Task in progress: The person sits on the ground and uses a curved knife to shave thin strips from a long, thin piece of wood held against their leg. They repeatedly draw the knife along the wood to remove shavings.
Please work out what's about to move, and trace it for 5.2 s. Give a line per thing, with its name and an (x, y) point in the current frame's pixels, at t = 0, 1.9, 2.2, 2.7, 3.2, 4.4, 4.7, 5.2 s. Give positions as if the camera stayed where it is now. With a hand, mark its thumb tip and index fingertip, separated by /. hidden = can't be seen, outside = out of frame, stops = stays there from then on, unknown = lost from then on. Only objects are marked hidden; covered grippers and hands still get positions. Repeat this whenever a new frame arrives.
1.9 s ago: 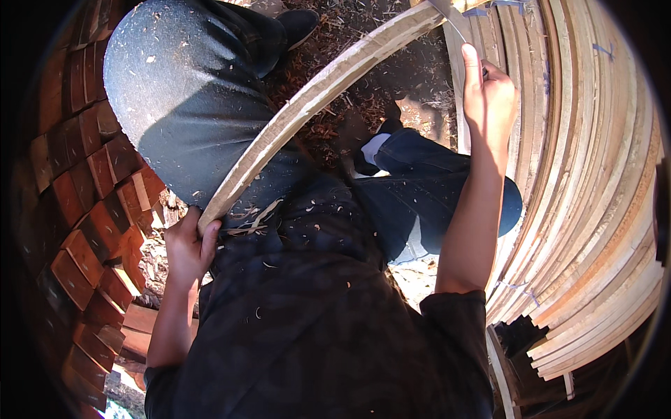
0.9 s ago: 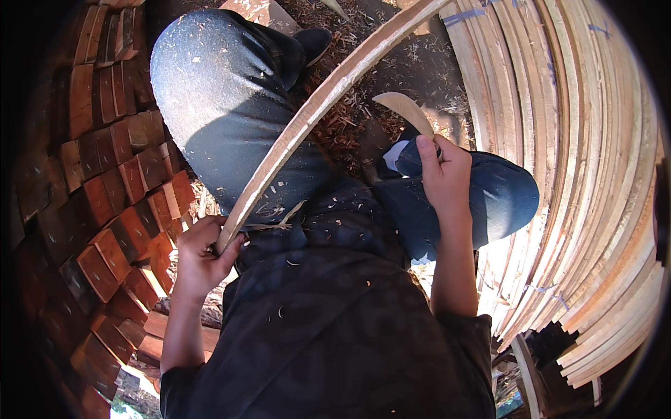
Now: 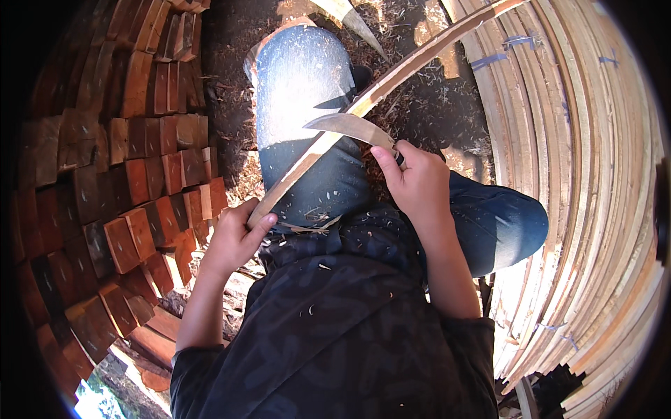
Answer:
long thin wooden strip: (362, 106) (340, 117) (335, 116) stops
curved knife with wooden handle: (365, 130) (367, 113) (386, 97) (383, 87) (354, 128) (401, 114) (398, 133) (385, 114)
left hand: (273, 215)/(260, 221) (283, 212)/(267, 219) stops
right hand: (374, 150)/(403, 169) (373, 132)/(404, 146) (393, 113)/(425, 128) (388, 111)/(417, 129) (362, 143)/(393, 149) (421, 138)/(428, 133) (414, 164)/(419, 158) (394, 165)/(392, 159)

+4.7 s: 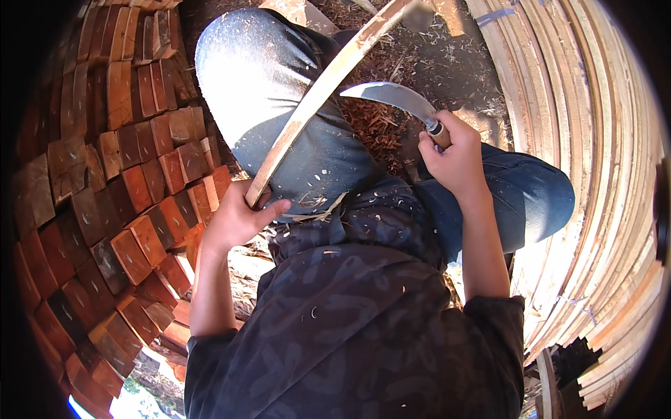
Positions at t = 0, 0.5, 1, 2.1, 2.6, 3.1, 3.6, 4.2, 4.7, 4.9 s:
curved knife with wooden handle: (405, 100) (386, 80) (376, 76) (405, 48) (361, 86) (371, 62) (356, 69) (391, 40) (430, 36) (383, 57)
right hand: (425, 134)/(431, 127) (402, 138)/(401, 131) (398, 120)/(405, 140) (409, 97)/(410, 109) (392, 112)/(401, 135) (389, 115)/(395, 124) (372, 118)/(392, 129) (400, 90)/(416, 107) (420, 88)/(427, 92) (400, 104)/(407, 110)

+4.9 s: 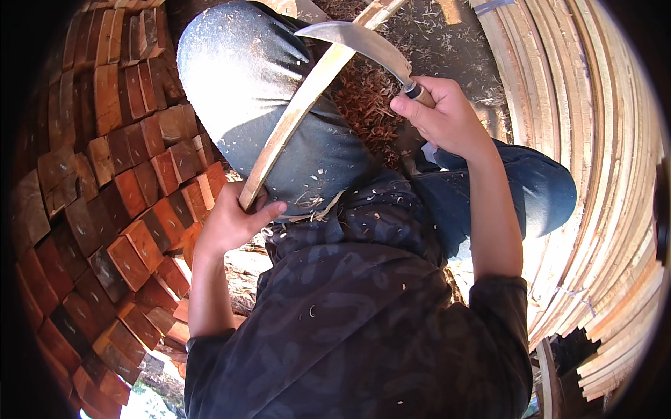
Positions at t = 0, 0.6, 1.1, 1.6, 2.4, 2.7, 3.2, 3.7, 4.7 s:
curved knife with wooden handle: (377, 48) (452, 20) (494, 17) (372, 43) (372, 40) (398, 22) (396, 19) (398, 23) (446, 19)
right hand: (396, 99)/(404, 104) (423, 61)/(434, 67) (461, 44)/(470, 75) (388, 98)/(394, 102) (381, 96)/(390, 98) (389, 86)/(397, 90) (390, 80)/(397, 84) (388, 72)/(398, 81) (421, 45)/(433, 53)

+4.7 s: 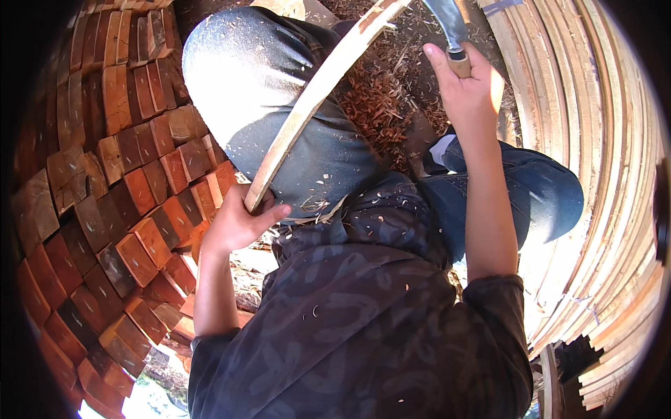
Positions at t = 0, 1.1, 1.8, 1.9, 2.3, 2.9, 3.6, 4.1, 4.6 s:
curved knife with wooden handle: (451, 21) (405, 29) (424, 16) (420, 18) (400, 26) (432, 21) (395, 21) (415, 17) (395, 19)
right hand: (426, 49)/(438, 56) (407, 78)/(418, 76) (417, 49)/(435, 57) (413, 58)/(428, 62) (405, 83)/(417, 92) (418, 65)/(436, 76) (399, 66)/(415, 68) (404, 52)/(418, 59) (401, 65)/(416, 74)

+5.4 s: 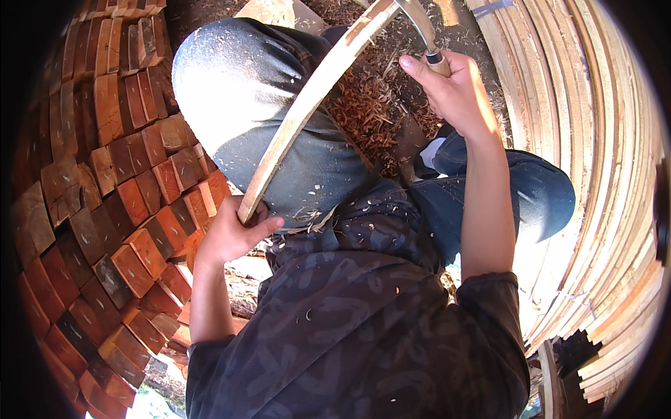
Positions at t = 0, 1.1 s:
long thin wooden strip: (308, 100) (361, 25)
curved knife with wooden handle: (420, 21) (438, 2)
right hand: (400, 63)/(414, 80) (434, 53)/(457, 73)

